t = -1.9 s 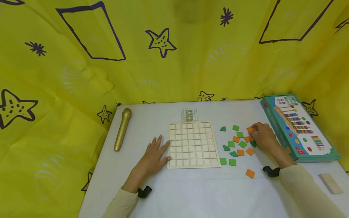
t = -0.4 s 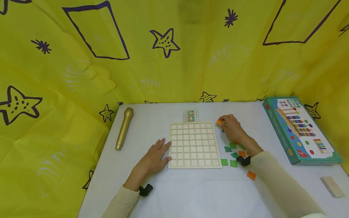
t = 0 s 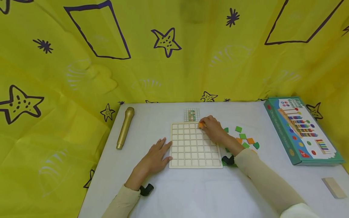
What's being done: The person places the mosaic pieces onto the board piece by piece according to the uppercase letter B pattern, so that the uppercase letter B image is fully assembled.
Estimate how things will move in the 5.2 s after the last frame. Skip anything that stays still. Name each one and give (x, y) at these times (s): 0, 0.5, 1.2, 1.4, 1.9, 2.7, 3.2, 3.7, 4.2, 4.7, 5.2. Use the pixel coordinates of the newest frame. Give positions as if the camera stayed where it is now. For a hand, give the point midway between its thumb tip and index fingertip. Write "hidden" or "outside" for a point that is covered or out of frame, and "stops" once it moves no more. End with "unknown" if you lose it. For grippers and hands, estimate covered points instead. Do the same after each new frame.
orange square tile: (201, 125) (188, 129) stops
light green square tile: (238, 129) (238, 129) (238, 129) (238, 129) (238, 129) (239, 128) (238, 127) (236, 125) (215, 123) (195, 129) (193, 131)
right hand: (203, 125) (189, 129) (188, 132) (189, 132) (197, 127) (241, 127) (241, 127) (238, 124) (217, 122) (197, 130) (195, 133)

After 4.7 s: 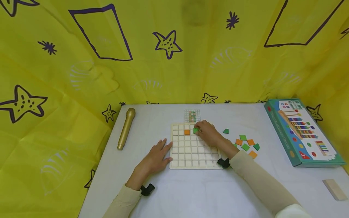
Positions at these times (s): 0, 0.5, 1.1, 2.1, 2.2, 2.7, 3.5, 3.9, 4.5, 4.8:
dark green quarter-circle tile: (226, 131) (226, 131) hidden (226, 130) (226, 130) (225, 129) (206, 128) (199, 131) stops
right hand: (197, 131) (195, 134) (218, 128) (229, 131) (228, 130) (227, 130) (207, 129) (201, 132) (202, 134) (223, 129)

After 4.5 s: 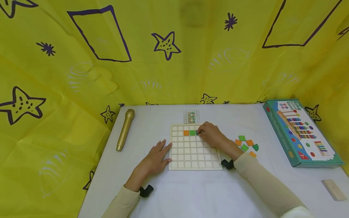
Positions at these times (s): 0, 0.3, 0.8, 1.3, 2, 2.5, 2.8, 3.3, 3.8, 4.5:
light green square tile: (242, 138) (242, 138) (241, 137) (237, 132) (228, 131) (213, 130) (198, 133) (186, 139) stops
right hand: (201, 134) (222, 130) (246, 139) (241, 132) (230, 131) (216, 130) (201, 133) (189, 140) stops

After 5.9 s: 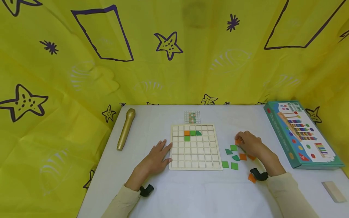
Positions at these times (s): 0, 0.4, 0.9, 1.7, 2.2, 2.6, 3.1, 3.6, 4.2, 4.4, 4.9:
orange square tile: (238, 142) (236, 139) (231, 137) (203, 137) (199, 139) stops
orange square tile: (250, 144) (250, 144) (250, 144) (250, 144) (250, 144) (250, 144) (250, 143) (250, 143) (243, 139) (242, 138) (233, 137)
right hand: (240, 142) (239, 140) (234, 136) (205, 137) (202, 140) (204, 140) (239, 138) (254, 144) (246, 139) (245, 139) (235, 138)

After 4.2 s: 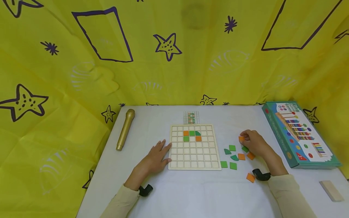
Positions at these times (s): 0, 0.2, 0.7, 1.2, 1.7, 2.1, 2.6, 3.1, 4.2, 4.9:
orange square tile: (242, 139) (241, 139) (231, 137) (212, 137) (188, 144) stops
light green square tile: (232, 148) (232, 148) (232, 148) (232, 148) (232, 148) (232, 148) (232, 148) (232, 148) (225, 140) (198, 142)
right hand: (244, 139) (243, 139) (234, 138) (214, 137) (190, 145) (188, 147) (205, 144) (234, 147) (226, 140) (200, 143)

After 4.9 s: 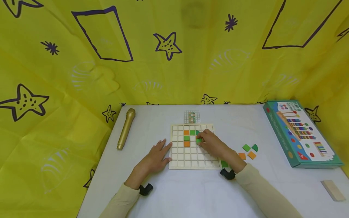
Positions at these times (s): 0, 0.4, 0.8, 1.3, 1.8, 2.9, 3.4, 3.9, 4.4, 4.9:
dark green quarter-circle tile: (255, 148) (255, 148) (255, 148) (255, 148) hidden (253, 142) (251, 140) (243, 137) (242, 136) (231, 136)
right hand: (200, 142) (195, 145) (195, 146) (196, 146) (234, 135) (255, 144) (253, 141) (245, 139) (243, 138) (231, 138)

